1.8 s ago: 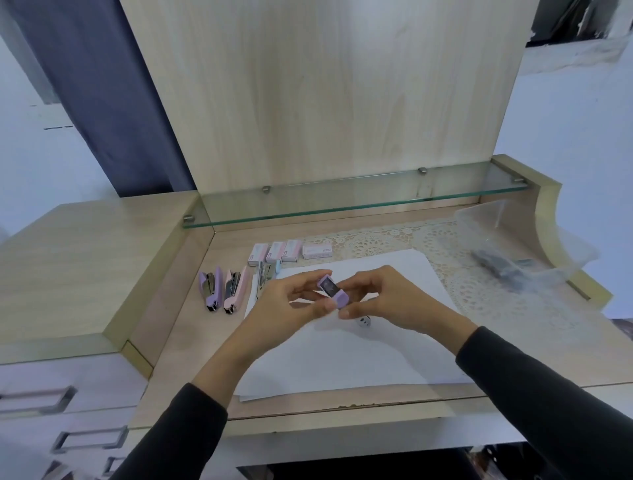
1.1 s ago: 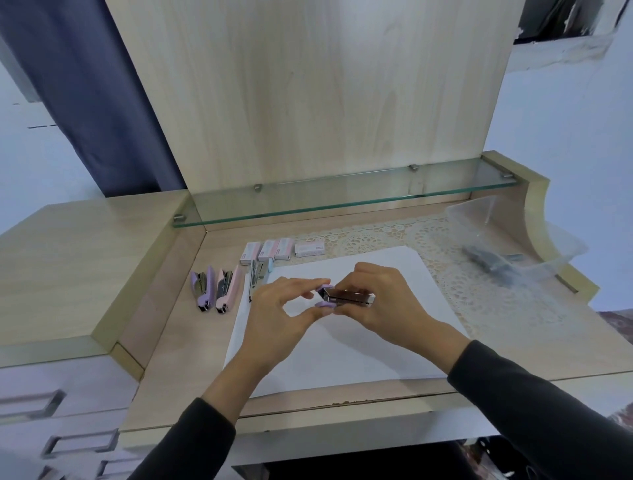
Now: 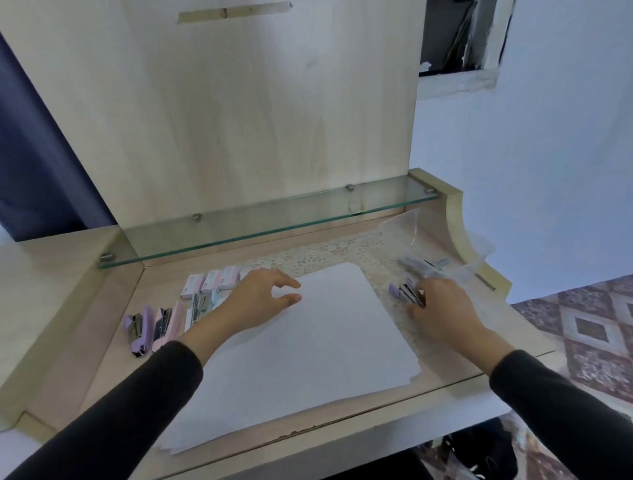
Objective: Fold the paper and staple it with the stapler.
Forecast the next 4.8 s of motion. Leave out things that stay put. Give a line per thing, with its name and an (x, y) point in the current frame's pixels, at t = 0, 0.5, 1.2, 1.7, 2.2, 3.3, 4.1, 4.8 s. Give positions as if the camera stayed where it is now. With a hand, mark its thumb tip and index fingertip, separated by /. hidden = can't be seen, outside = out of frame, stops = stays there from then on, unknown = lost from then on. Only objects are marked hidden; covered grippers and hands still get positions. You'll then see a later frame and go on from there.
top sheet of white paper: (292, 346) (292, 346) (302, 340) (301, 340) (303, 339) (290, 347) (282, 351) (280, 352)
left hand: (300, 292)/(301, 284) (329, 285)/(317, 269) (342, 289)/(333, 272) (343, 289)/(332, 268) (340, 276)/(330, 271) (328, 283)/(311, 249) (338, 293)/(337, 273) (348, 292)/(347, 276)
right hand: (397, 285)/(420, 305) (370, 311)/(370, 299) (354, 342)/(360, 309) (356, 343)/(361, 307) (357, 343)/(362, 305) (357, 308)/(354, 321) (371, 352)/(341, 322) (367, 354)/(342, 331)

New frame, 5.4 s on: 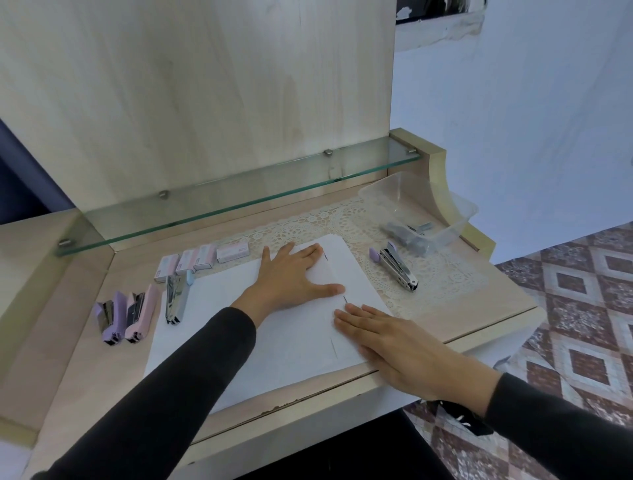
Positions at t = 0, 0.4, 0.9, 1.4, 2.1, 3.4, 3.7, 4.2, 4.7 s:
metal stapler with purple tip: (395, 266) (395, 266) (395, 266) (395, 266) (376, 252) (327, 243) (323, 244) (320, 247) (321, 249)
left hand: (341, 285)/(320, 242) (347, 305)/(321, 245) (345, 313)/(320, 245) (340, 299)/(319, 244) (316, 251)/(315, 241) (307, 250)/(304, 235) (301, 248)/(301, 236) stops
right hand: (355, 339)/(337, 322) (365, 369)/(347, 353) (368, 337)/(355, 333) (376, 350)/(381, 363) (374, 255)/(385, 253) (311, 255)/(318, 240) (305, 255)/(315, 243) (304, 257)/(314, 248) (306, 262)/(320, 251)

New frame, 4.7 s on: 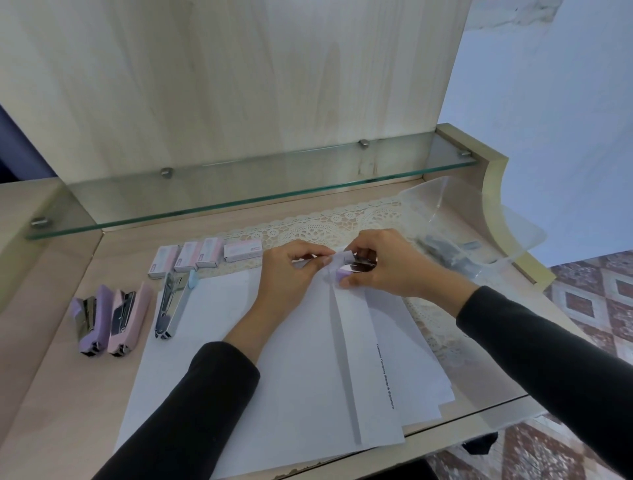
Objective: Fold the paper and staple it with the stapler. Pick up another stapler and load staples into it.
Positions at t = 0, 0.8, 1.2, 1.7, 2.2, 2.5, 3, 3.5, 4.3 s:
metal stapler with purple tip: (357, 265) (359, 264) (367, 267) (391, 245) (406, 254) stops
top sheet of white paper: (271, 356) (271, 357) (272, 356) (272, 353) (263, 370) stops
metal stapler with blue tip: (173, 305) (173, 305) (173, 305) (173, 305) (173, 305) (173, 305) (174, 296) (220, 293) (281, 306)
left hand: (327, 259)/(331, 246) (327, 259)/(332, 248) (326, 259)/(332, 249) (326, 260)/(329, 260) (180, 270)/(187, 275) (127, 306)/(137, 309) (188, 304)/(160, 322) (216, 311)/(208, 300) (269, 320)/(280, 306)
right hand: (334, 277)/(351, 264) (337, 274)/(356, 266) (345, 276)/(355, 264) (375, 243)/(386, 232) (315, 289)/(311, 270) (311, 298)/(310, 284) (313, 301)/(309, 287) (314, 285)/(313, 276) (310, 279)/(294, 258)

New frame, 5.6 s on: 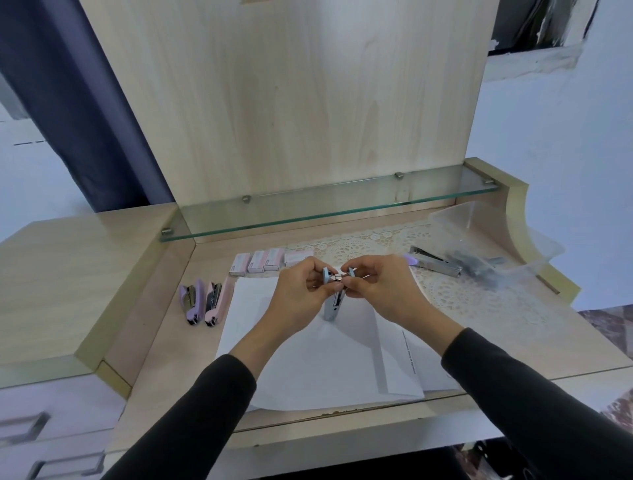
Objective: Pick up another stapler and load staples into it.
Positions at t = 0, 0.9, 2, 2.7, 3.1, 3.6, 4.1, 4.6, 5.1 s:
metal stapler with blue tip: (335, 292) (324, 312) (352, 310) (354, 307) (342, 310) (340, 312) (333, 313) stops
left hand: (340, 283)/(334, 275) (289, 324)/(289, 314) (337, 313)/(353, 300) (353, 299)/(351, 300) (333, 316)/(330, 303) (327, 315)/(326, 307) (326, 315)/(324, 307) stops
right hand: (344, 279)/(340, 270) (378, 306)/(373, 300) (376, 309)/(376, 304) (378, 309)/(379, 304) (374, 309)/(373, 301) (382, 308)/(368, 309) (357, 314)/(347, 312) (355, 312)/(348, 311) (361, 315)/(353, 308)

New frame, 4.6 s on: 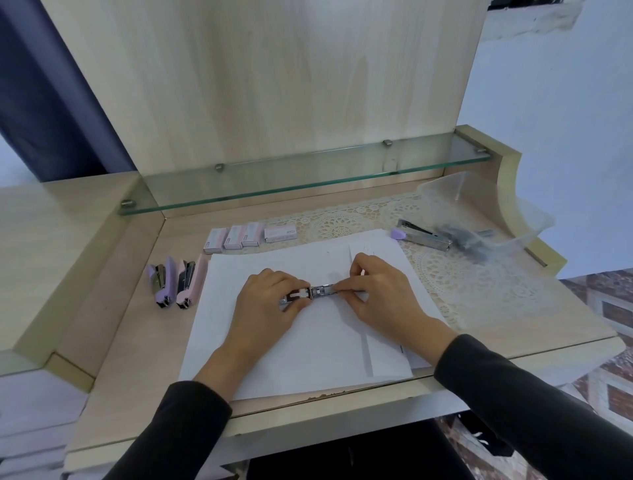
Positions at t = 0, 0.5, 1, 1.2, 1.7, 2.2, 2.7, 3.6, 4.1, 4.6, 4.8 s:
metal stapler with blue tip: (316, 292) (320, 291) (319, 288) (319, 287) (316, 287) (316, 288) (320, 282) (312, 279) (296, 289) stops
left hand: (310, 295)/(307, 286) (310, 294)/(303, 286) (304, 290)/(305, 285) (304, 289)/(305, 283) (304, 289)/(305, 282) (304, 289)/(306, 282) (305, 291)/(303, 280) (300, 285)/(302, 274) (266, 238)/(269, 236) (282, 237)/(276, 219) (283, 235)/(278, 218)
right hand: (342, 290)/(335, 289) (348, 293)/(340, 286) (351, 286)/(343, 285) (350, 286)/(338, 290) (337, 292)/(335, 292) (346, 291)/(344, 291) (358, 263)/(358, 263) (489, 205)/(482, 203) (335, 262)/(329, 248) (323, 279)/(320, 274) (322, 275)/(320, 275)

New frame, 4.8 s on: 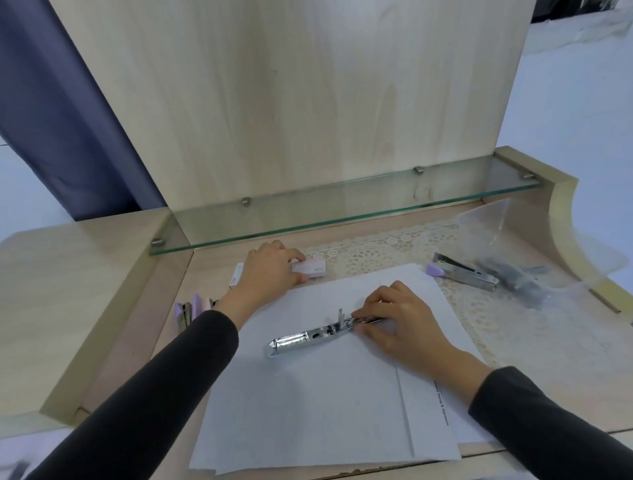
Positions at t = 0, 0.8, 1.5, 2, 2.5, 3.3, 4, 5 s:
small pink staple box: (309, 267) (299, 278) (299, 295) (297, 295) (299, 295) (298, 295) (298, 294) (290, 292)
left hand: (309, 271)/(304, 252) (294, 286)/(287, 268) (302, 297)/(300, 276) (302, 297)/(298, 276) (303, 297)/(298, 276) (303, 298)/(297, 277) (302, 298)/(297, 276) (296, 297)/(292, 277)
right hand: (352, 321)/(350, 318) (315, 281)/(312, 262) (326, 286)/(329, 286) (319, 286)/(324, 288) (330, 286)/(327, 289) (319, 287)/(329, 289) (324, 278)/(327, 285) (346, 282)/(339, 282)

